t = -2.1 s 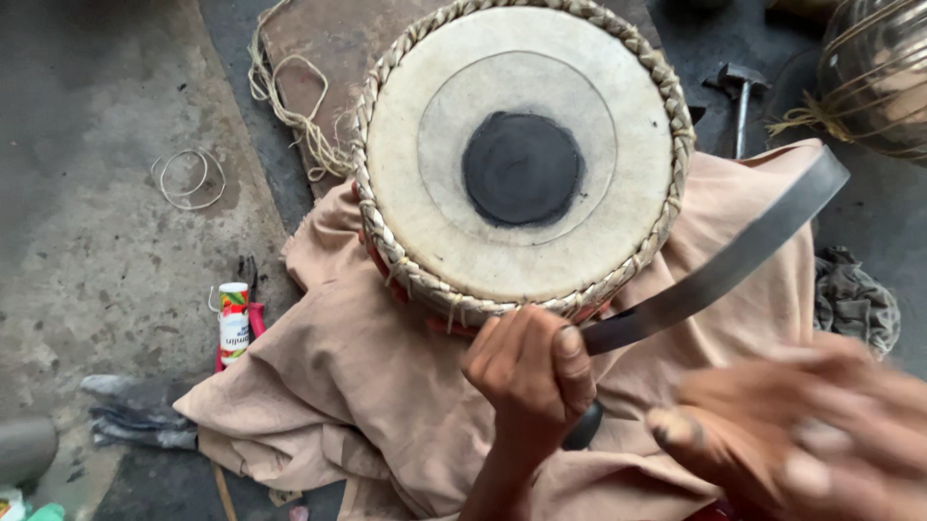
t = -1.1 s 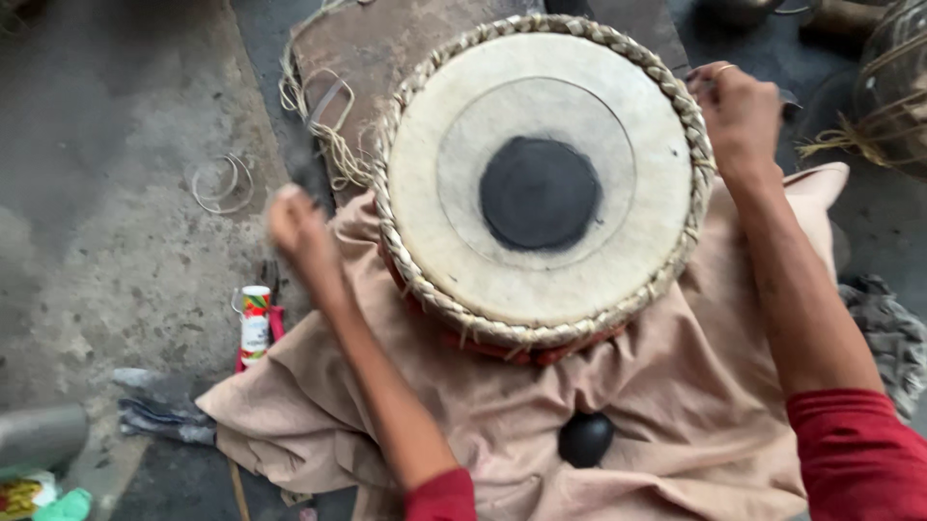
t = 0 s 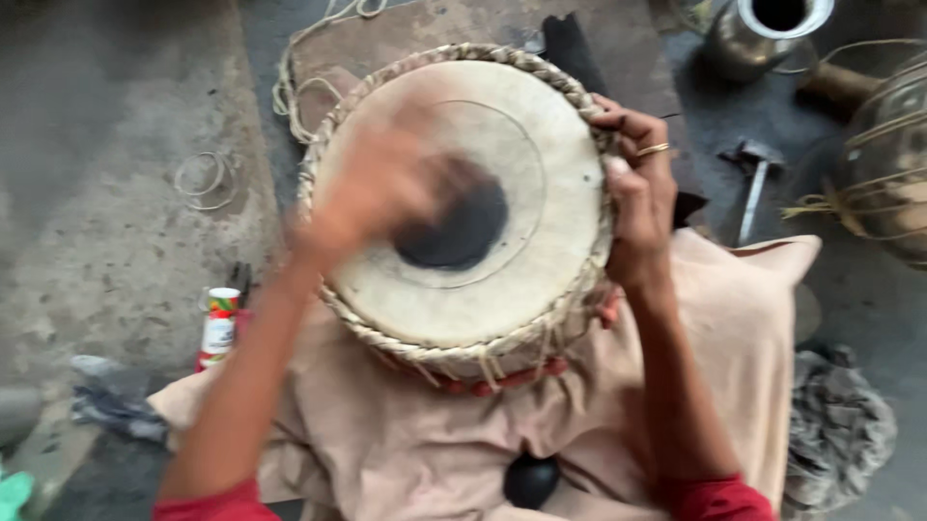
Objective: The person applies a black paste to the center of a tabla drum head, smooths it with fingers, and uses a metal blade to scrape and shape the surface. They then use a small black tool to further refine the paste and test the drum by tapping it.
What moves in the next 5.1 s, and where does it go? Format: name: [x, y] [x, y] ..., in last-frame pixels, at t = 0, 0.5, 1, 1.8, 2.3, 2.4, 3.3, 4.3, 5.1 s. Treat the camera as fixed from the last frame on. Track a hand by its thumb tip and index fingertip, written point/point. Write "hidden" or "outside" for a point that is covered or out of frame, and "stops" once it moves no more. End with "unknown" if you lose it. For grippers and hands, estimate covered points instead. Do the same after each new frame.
tabla drum with black center: [461, 217] [456, 218] [430, 231] [430, 242] [433, 239] [435, 238] [456, 238] [482, 238] [491, 233]
left hand: [479, 188]/[478, 108] [456, 155]/[427, 58] [318, 178]/[276, 152] [434, 365]/[371, 246] [383, 146]/[321, 72] [404, 172]/[344, 94] [595, 281]/[610, 188] [530, 171]/[505, 79] [400, 199]/[412, 97]
right hand: [614, 164]/[596, 117] [624, 147]/[601, 129] [589, 181]/[594, 157] [602, 199]/[628, 179] [604, 205]/[622, 190] [604, 208]/[622, 190] [648, 210]/[639, 204] [668, 249]/[670, 242] [669, 242]/[668, 239]

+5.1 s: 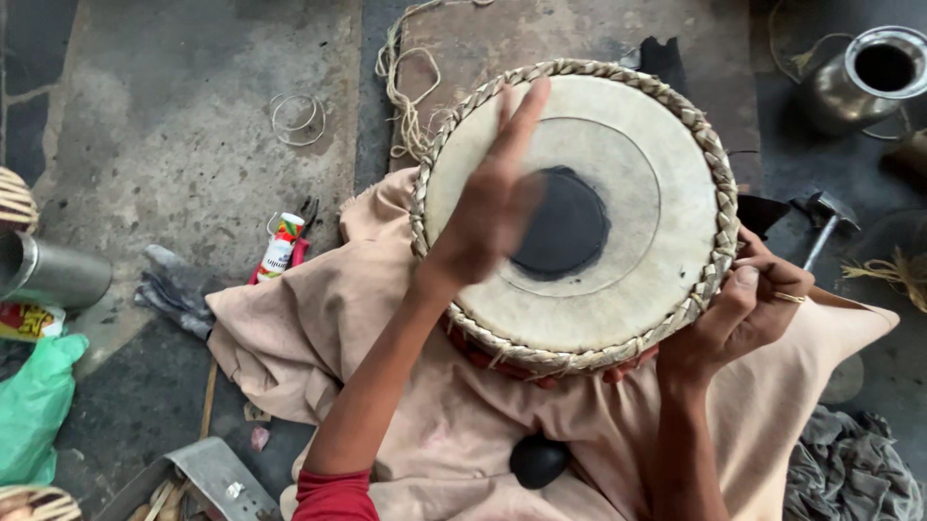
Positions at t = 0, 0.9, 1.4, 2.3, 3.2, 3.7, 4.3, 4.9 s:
tabla drum with black center: [574, 220] [567, 218] [565, 216] [568, 214] [572, 215] [589, 204] stops
smooth black polishing stone: [539, 460] [539, 460] [539, 460] hidden [581, 511] [604, 272] [629, 273] [620, 275]
left hand: [516, 157]/[537, 77] [654, 262]/[635, 148] [604, 296]/[568, 204] [585, 437]/[559, 334] [607, 515]/[602, 510] [653, 290]/[636, 251] [289, 243]/[230, 205] [260, 141]/[185, 105]
right hand: [746, 271]/[744, 270] [747, 282]/[741, 279] [744, 284]/[736, 276] [745, 286]/[738, 282] [741, 283]/[743, 277] [730, 279]/[757, 251] [593, 260]/[625, 237] [589, 261]/[619, 245]

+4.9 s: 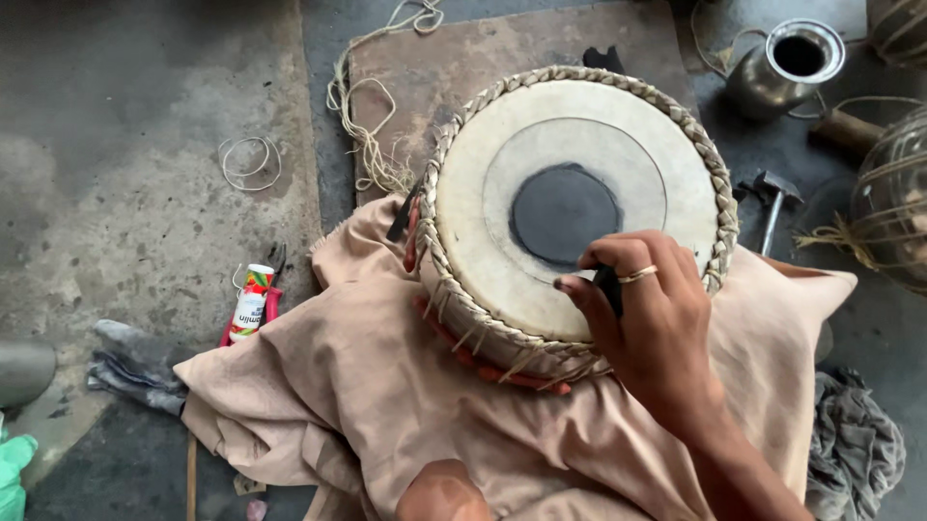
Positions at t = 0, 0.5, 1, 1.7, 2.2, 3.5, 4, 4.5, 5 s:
smooth black polishing stone: [613, 288] [590, 303] [587, 235] hidden hidden hidden [553, 305] hidden hidden
left hand: [220, 201]/[128, 173] [368, 305]/[214, 305] [498, 226]/[437, 173] [506, 230]/[457, 185] [512, 228]/[469, 195] [510, 235]/[467, 207] [502, 235]/[464, 211] [497, 230]/[469, 210] [470, 222]/[449, 204]
right hand: [575, 275]/[602, 255] [582, 278]/[577, 259] [581, 211]/[573, 179] [581, 229]/[571, 209] [619, 127]/[620, 128] [580, 176]/[582, 169] [546, 231]/[558, 202] [537, 146]/[548, 114] [511, 150]/[520, 113]

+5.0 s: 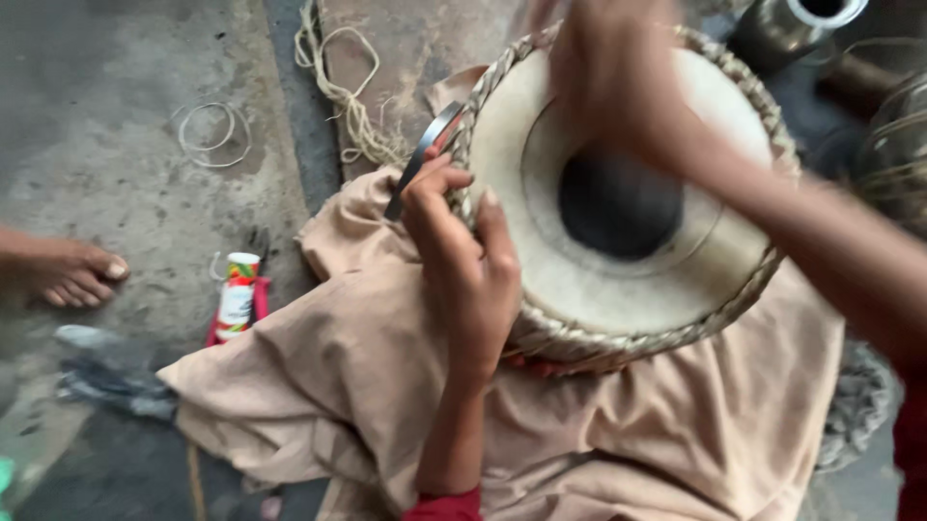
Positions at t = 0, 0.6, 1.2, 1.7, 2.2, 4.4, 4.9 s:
tabla drum with black center: [623, 195] [618, 190] [619, 186] [615, 194] [615, 194] [592, 188] [588, 193]
left hand: [487, 200]/[463, 180] [475, 200]/[463, 183] [463, 205]/[445, 181] [555, 245]/[491, 193] [611, 184]/[578, 168] [652, 147]/[658, 121] [615, 51]/[613, 39]
right hand: [529, 113]/[538, 67] [518, 120]/[534, 70] [487, 181]/[497, 139] [725, 42]/[735, 32] [799, 71]/[807, 29] [734, 105]/[743, 79] [740, 123]/[744, 103]

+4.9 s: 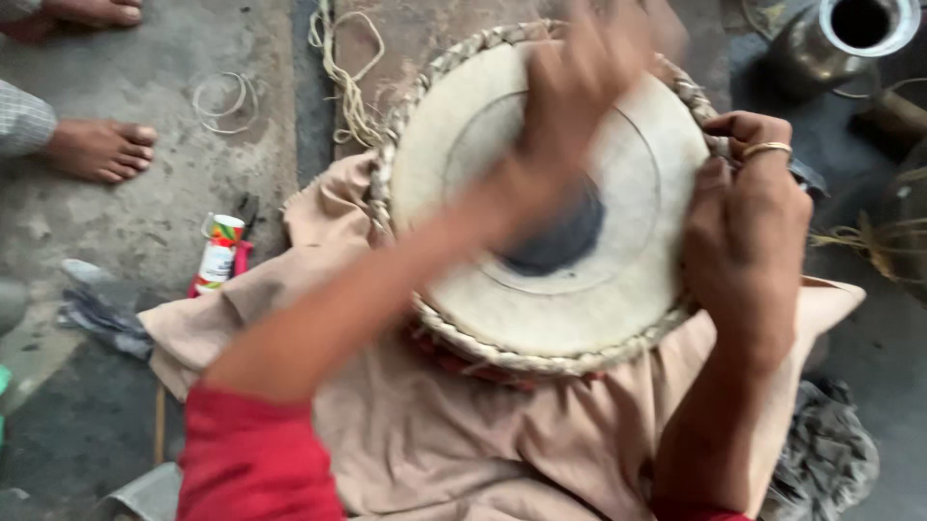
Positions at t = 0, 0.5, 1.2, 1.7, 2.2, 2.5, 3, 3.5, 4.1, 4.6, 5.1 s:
tabla drum with black center: [547, 200] [545, 201] [545, 199] [537, 195] [547, 195] [562, 197] [568, 203] [578, 213] [580, 216] [574, 213] [567, 204]
smooth black polishing stone: hidden hidden hidden hidden hidden hidden hidden [577, 288] [542, 104] [624, 68] [683, 41]
left hand: [602, 59]/[600, 46] [543, 13]/[537, 16] outside/[557, 30] [517, 61]/[510, 78] [548, 219]/[543, 206] [522, 151]/[519, 117] [526, 261]/[527, 248] [436, 167]/[378, 103] [484, 188]/[418, 117] [481, 185]/[422, 130] [551, 247]/[522, 153]
right hand: [718, 148]/[725, 128] [708, 153]/[724, 123] [743, 156]/[724, 134] [745, 155]/[726, 148] [751, 164]/[733, 158] [751, 168]/[731, 162] [761, 164]/[754, 153] [550, 288]/[579, 239] [543, 25]/[531, 14] outside outside

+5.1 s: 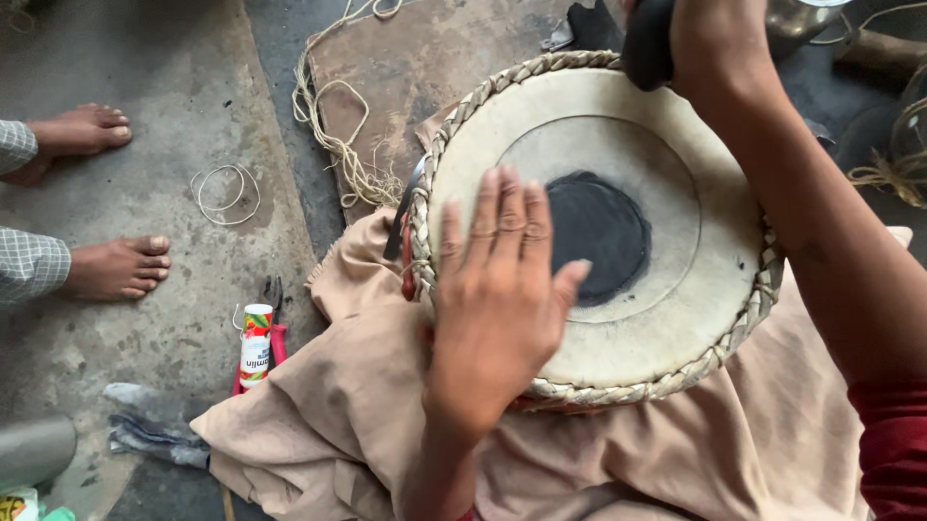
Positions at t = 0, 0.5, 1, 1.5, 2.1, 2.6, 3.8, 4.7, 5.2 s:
smooth black polishing stone: [650, 43] [615, 60] [597, 68] [605, 69] [550, 178] [491, 294] [489, 345] hidden hidden
left hand: [581, 269]/[531, 186] [671, 313]/[679, 222] [618, 282]/[589, 146] [644, 246]/[616, 132] [482, 187]/[441, 114] [485, 203]/[444, 131] [476, 185]/[450, 153] [486, 199]/[447, 169] [489, 202]/[460, 183]
right hand: outside/[645, 3] outside/[609, 8] [615, 15]/[614, 30] outside/[609, 17] [516, 126]/[504, 105] [483, 244]/[456, 189] [535, 265]/[518, 249] [520, 261]/[488, 229] [539, 110]/[515, 44]

